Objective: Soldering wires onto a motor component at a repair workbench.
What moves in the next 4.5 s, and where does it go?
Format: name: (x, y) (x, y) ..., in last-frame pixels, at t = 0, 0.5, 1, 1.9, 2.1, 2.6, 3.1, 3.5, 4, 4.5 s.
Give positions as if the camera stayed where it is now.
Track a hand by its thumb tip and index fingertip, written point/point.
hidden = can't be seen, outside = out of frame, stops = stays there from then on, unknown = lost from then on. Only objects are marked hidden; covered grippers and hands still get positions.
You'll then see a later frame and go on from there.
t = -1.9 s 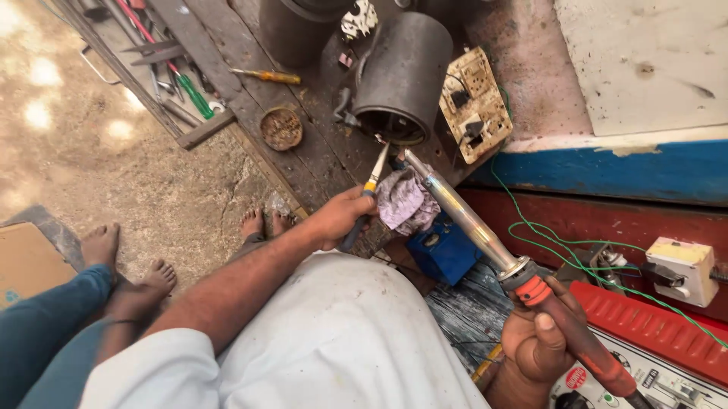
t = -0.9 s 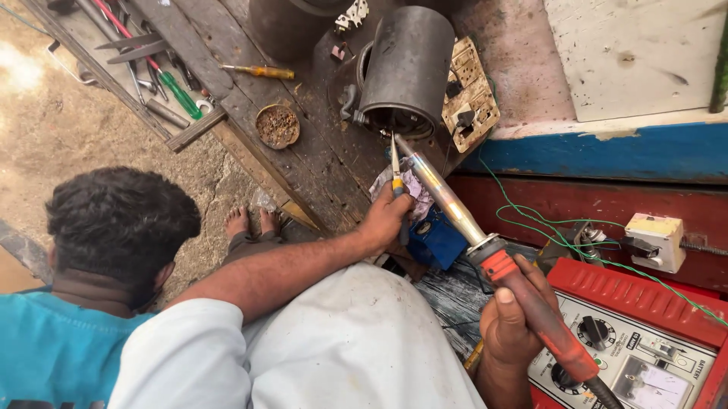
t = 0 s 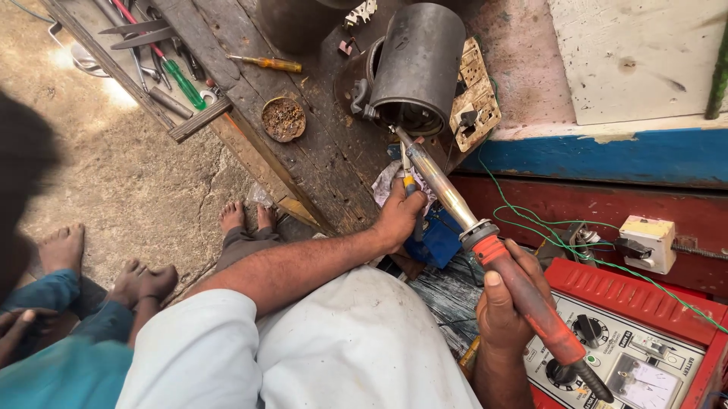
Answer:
red-handled soldering iron: (487, 247) (525, 281) (481, 258) (515, 203) (521, 193) (507, 182) (469, 203) (453, 216) (448, 208) (451, 188)
yellow and grey needle-nose pliers: (409, 182) (395, 179) (399, 177) (406, 176) (404, 176) (399, 173) (391, 173) stops
left hand: (424, 197)/(421, 184) (404, 193)/(406, 187) (410, 189)/(402, 186) (418, 187)/(403, 180) (417, 188)/(402, 180) (411, 185)/(406, 185) (406, 180)/(404, 184) stops
right hand: (494, 276)/(509, 247) (536, 314)/(551, 280) (482, 283)/(500, 258) (527, 229)/(536, 192) (534, 218)/(539, 181) (523, 206)/(524, 180) (471, 226)/(483, 197) (456, 241)/(469, 206) (452, 234)/(465, 200) (458, 209)/(468, 179)

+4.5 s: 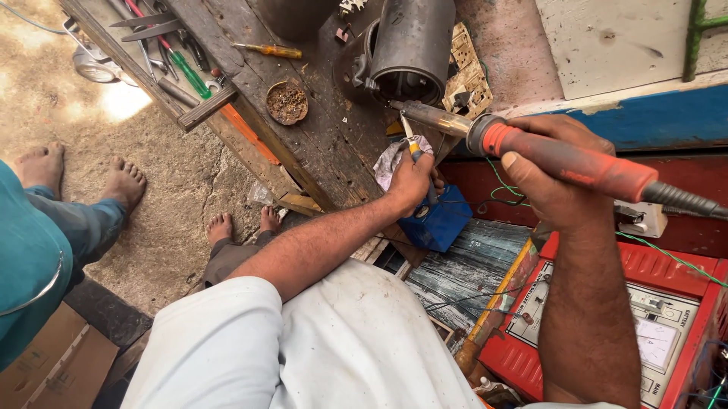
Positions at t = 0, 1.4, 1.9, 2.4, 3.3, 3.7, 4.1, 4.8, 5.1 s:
red-handled soldering iron: (498, 139) (502, 152) (503, 148) (506, 157) (510, 161) (560, 228) (579, 260) (468, 222) (432, 199)
left hand: (430, 156)/(429, 160) (431, 155)/(429, 158) (433, 156)/(431, 160) (439, 155)/(437, 156) (438, 150)/(437, 151) (436, 148)/(437, 150) (434, 146)/(435, 149) (437, 142)/(439, 147) (436, 144)/(443, 150)
right hand: (506, 157)/(513, 129) (509, 171)/(518, 145) (509, 168)/(521, 141) (511, 179)/(522, 146) (520, 183)/(529, 150) (574, 259)/(585, 225) (592, 293)/(600, 267) (471, 236)/(474, 219) (421, 201)/(427, 191)

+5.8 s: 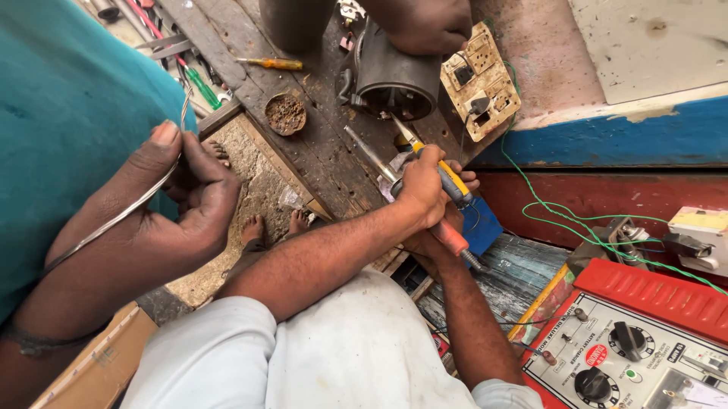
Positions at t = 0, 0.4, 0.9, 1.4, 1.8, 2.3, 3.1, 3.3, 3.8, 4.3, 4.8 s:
red-handled soldering iron: (416, 206) (409, 197) (430, 217) (467, 248) (381, 165) (351, 148) (360, 157) (380, 172) (427, 246) (504, 276) (530, 275)
left hand: (438, 150)/(448, 154) (439, 148)/(448, 156) (439, 153)/(449, 166) (444, 151)/(455, 165) (397, 155)/(449, 156) (442, 151)/(454, 166) (439, 151)/(453, 164) (393, 166)/(445, 162) (447, 147)/(456, 163) (444, 148)/(448, 158) (448, 153)/(446, 157)
right hand: (406, 216)/(421, 196) (406, 213)/(420, 196) (411, 220)/(425, 205) (472, 268)/(485, 249) (394, 185)/(398, 166) (357, 172)/(362, 148) (366, 176)/(373, 151) (395, 186)/(404, 166) (436, 264)/(439, 241) (516, 294)/(518, 278) (539, 294)/(554, 268)

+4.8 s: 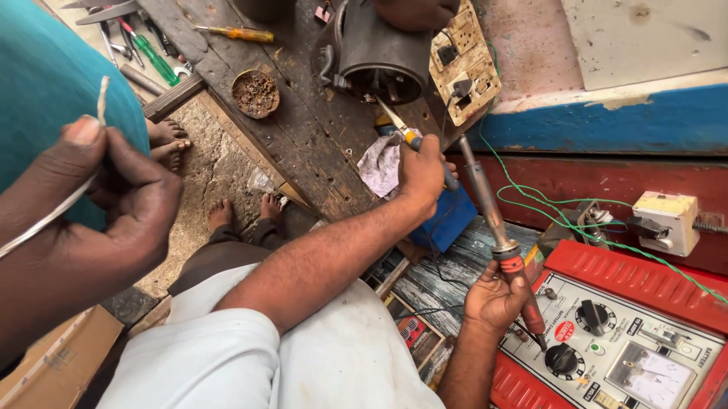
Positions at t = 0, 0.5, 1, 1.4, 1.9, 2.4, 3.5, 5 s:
red-handled soldering iron: (510, 260) (431, 231) (419, 226) (423, 225) (426, 225) (469, 232) (515, 201) (476, 183)
left hand: (434, 139)/(430, 143) (439, 133)/(435, 139) (440, 134)/(436, 142) (441, 134)/(436, 141) (441, 131)/(438, 141) (438, 130)/(434, 139) (428, 143)/(411, 142) (432, 138)/(412, 140)
right hand: (519, 279)/(531, 253) (434, 250)/(443, 229) (412, 242)/(421, 222) (417, 243)/(424, 225) (421, 238)/(427, 220) (477, 251)/(488, 230) (531, 227)/(535, 191) (481, 210)/(499, 174)

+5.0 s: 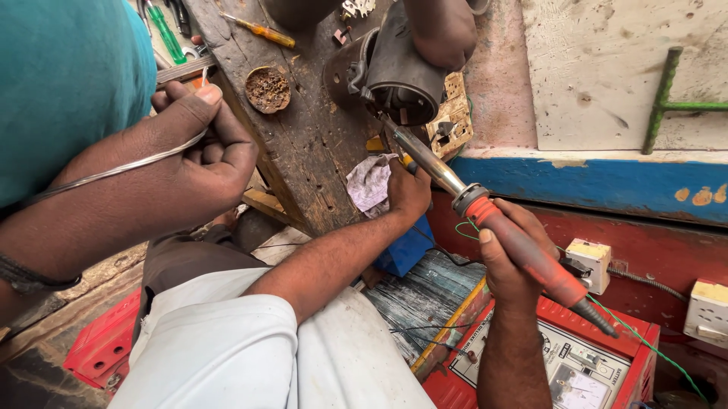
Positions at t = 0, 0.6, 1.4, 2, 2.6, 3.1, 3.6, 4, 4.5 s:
red-handled soldering iron: (480, 209) (485, 203) (490, 195) (493, 192) (487, 200) (485, 201) (487, 200) (497, 207) (484, 212)
right hand: (483, 233)/(500, 204) (491, 227)/(507, 196) (492, 217)/(509, 188) (494, 215)/(510, 185) (488, 226)/(506, 197) (486, 228)/(504, 198) (491, 224)/(506, 193) (500, 232)/(518, 201) (485, 236)/(505, 206)

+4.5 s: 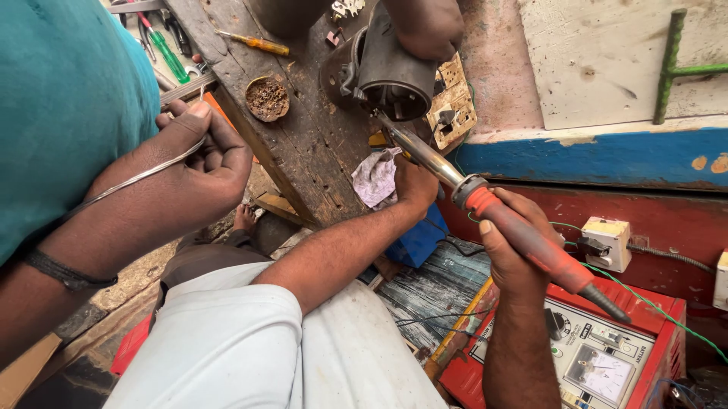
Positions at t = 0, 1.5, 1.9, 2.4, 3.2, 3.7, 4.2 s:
red-handled soldering iron: (480, 200) (476, 185) (488, 169) (486, 175) (480, 187) (477, 193) (550, 261)
right hand: (482, 224)/(501, 193) (478, 209)/(494, 178) (495, 193)/(509, 160) (491, 200)/(504, 167) (483, 211)/(498, 179) (478, 219)/(497, 187) (550, 294)/(575, 262)

